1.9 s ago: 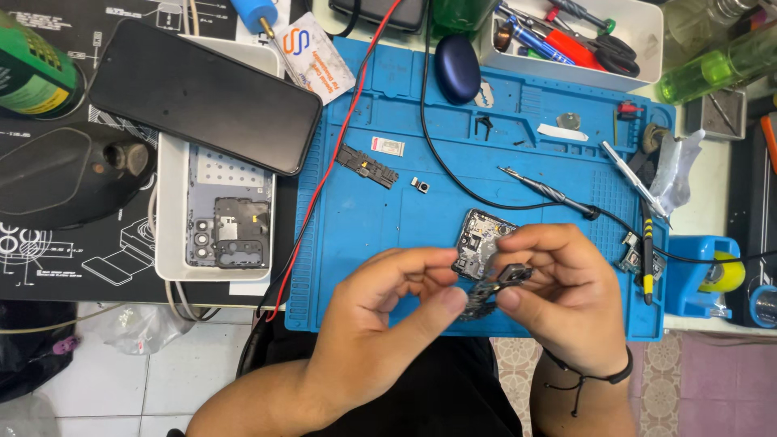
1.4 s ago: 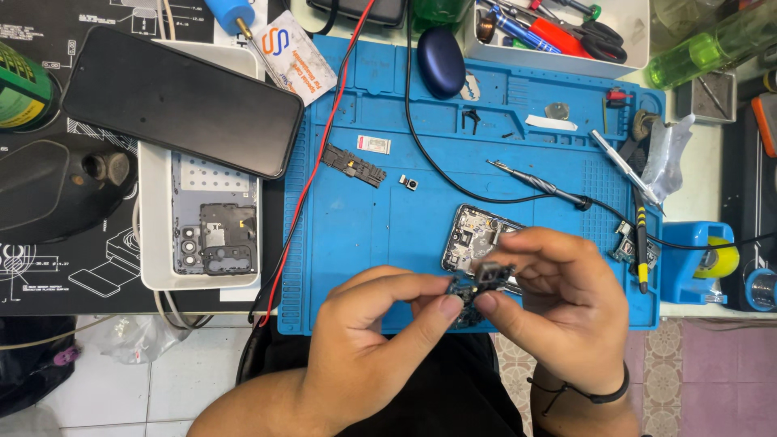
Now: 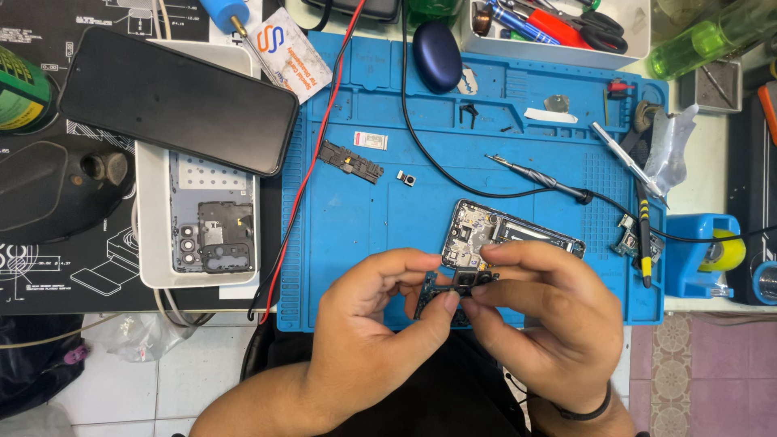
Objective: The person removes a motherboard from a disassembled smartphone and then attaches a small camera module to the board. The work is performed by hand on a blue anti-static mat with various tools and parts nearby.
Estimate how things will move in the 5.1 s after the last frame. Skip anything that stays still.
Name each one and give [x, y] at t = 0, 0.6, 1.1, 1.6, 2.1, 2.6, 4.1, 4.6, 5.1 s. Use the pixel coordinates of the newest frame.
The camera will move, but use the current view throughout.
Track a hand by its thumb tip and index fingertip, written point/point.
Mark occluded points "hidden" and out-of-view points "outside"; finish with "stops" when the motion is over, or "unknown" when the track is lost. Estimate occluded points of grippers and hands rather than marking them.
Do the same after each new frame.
blue smartphone motherboard: [452, 289] [451, 294] [451, 299] [449, 302] [449, 302] [452, 306] [531, 265] [486, 292] [485, 297]
left hand: [452, 307]/[442, 262] [451, 315]/[436, 268] [450, 317]/[435, 270] [449, 317]/[433, 273] [453, 319]/[412, 261] [453, 319]/[400, 246] [435, 320]/[426, 302] [439, 333]/[461, 312] [455, 324]/[458, 292]
right hand: [467, 305]/[490, 289] [469, 311]/[489, 297] [466, 311]/[487, 296] [462, 312]/[494, 297] [458, 314]/[513, 283] [462, 318]/[521, 269] [549, 283]/[596, 265] [490, 315]/[504, 335] [507, 324]/[532, 320]

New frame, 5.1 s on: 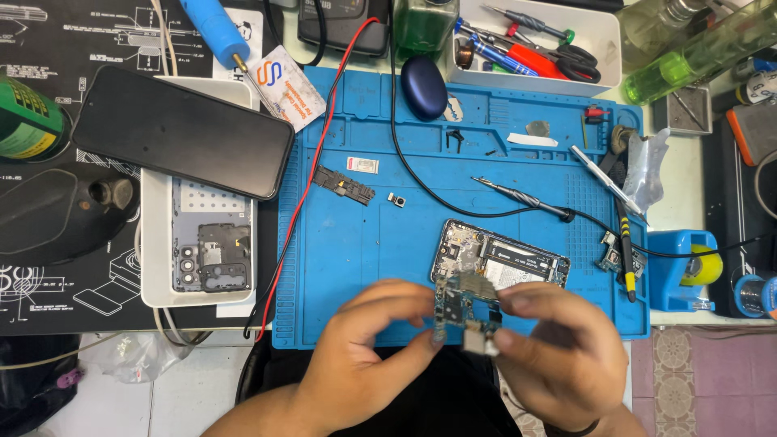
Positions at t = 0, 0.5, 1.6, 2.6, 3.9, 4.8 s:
blue smartphone motherboard: [465, 311] [474, 285] [498, 318] [498, 341] [338, 328] [357, 312]
small camera module: [397, 199] [397, 199] [397, 199] [397, 199] [397, 199] [438, 275]
left hand: [437, 336]/[438, 306] [439, 316]/[430, 294] [458, 334]/[459, 321] [468, 378]/[443, 261] [341, 377]/[334, 274] [358, 364]/[350, 241]
right hand: [487, 336]/[507, 332] [497, 294]/[513, 263] [506, 323]/[507, 310] [510, 358]/[530, 329] [426, 214]/[427, 194] [440, 291]/[426, 261]

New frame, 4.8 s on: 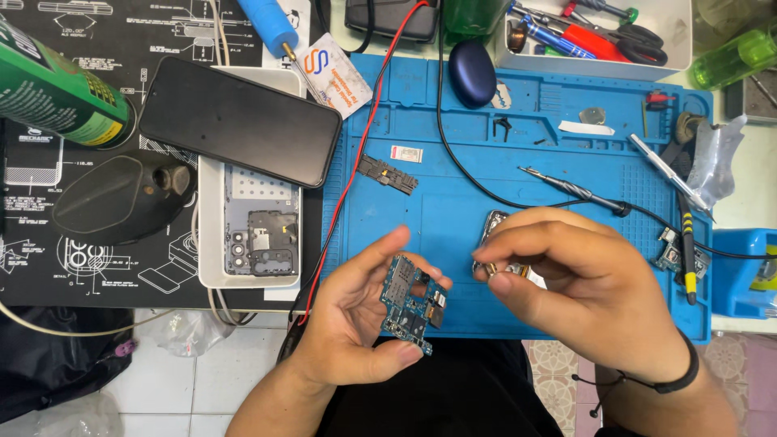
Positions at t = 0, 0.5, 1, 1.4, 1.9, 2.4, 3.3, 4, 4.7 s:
blue smartphone motherboard: [412, 303] [426, 294] [433, 250] [450, 249] [483, 264] [485, 312] [456, 323] [454, 328] [469, 359]
small camera module: [490, 269] [515, 290] [512, 286] [508, 279] [539, 245] [507, 262] [481, 311] hidden hidden
left hand: [412, 355]/[406, 232] [436, 341]/[415, 247] [462, 293]/[421, 212] [475, 281]/[433, 210] [453, 304]/[447, 255] [471, 370]/[463, 303] [433, 356]/[461, 274] [433, 358]/[464, 290] [450, 402]/[482, 331]
right hand: [499, 287]/[485, 256] [533, 305]/[535, 276] [514, 302]/[528, 260] [501, 278]/[533, 259] [539, 258]/[564, 223] [515, 275]/[519, 242] [502, 319]/[496, 304] [487, 333]/[474, 294] [484, 360]/[478, 341]

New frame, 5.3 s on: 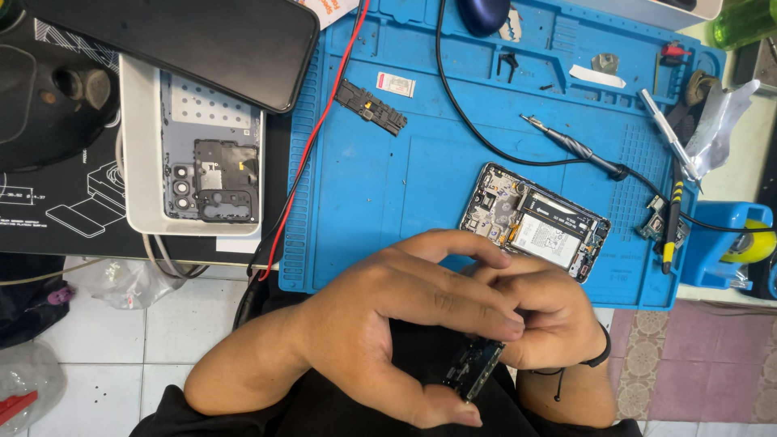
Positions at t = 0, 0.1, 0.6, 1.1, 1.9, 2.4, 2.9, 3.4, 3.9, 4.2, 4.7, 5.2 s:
blue smartphone motherboard: [475, 364] [476, 371] [481, 399] [485, 405] [491, 410] [497, 405] [495, 397] [487, 393] [488, 393] [488, 386] [461, 323] [478, 271]
left hand: [461, 419]/[502, 340] [458, 427]/[500, 349] outside/[494, 374] outside/[502, 376] outside/[524, 379] outside/[533, 359] [456, 432]/[518, 345] [452, 429]/[519, 336] [458, 434]/[522, 342] [459, 434]/[525, 334] [455, 386]/[491, 270] [510, 285]/[472, 187]
right hand: [503, 354]/[486, 330] [503, 359]/[487, 335] [507, 368]/[486, 343] [496, 367]/[492, 350] [537, 387]/[518, 362] [511, 386]/[504, 365] [526, 385]/[498, 355] [523, 380]/[509, 354] [530, 380]/[506, 354] [517, 381]/[527, 352] [531, 346]/[497, 277] [510, 335]/[556, 261]

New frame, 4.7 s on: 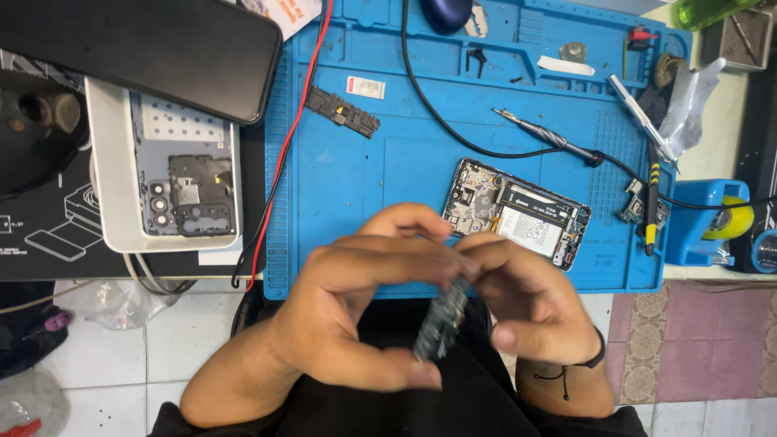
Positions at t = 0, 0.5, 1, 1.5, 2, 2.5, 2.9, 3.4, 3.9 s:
blue smartphone motherboard: [443, 318] [459, 266] [501, 279] [611, 295] [618, 284] [551, 236] [538, 230] stops
left hand: [425, 380]/[450, 264] [480, 277]/[439, 183] [523, 302]/[495, 208] [496, 277]/[487, 230] [491, 269]/[474, 222] [469, 266]/[453, 222] [464, 269]/[450, 226] [472, 267]/[460, 225] [408, 238]/[389, 204]
right hand: [504, 336]/[469, 270] [484, 326]/[519, 250] [521, 345]/[559, 244] [703, 346]/[654, 223] [716, 336]/[664, 209] [557, 277]/[602, 198] [555, 267]/[592, 196] [578, 262]/[621, 194] outside

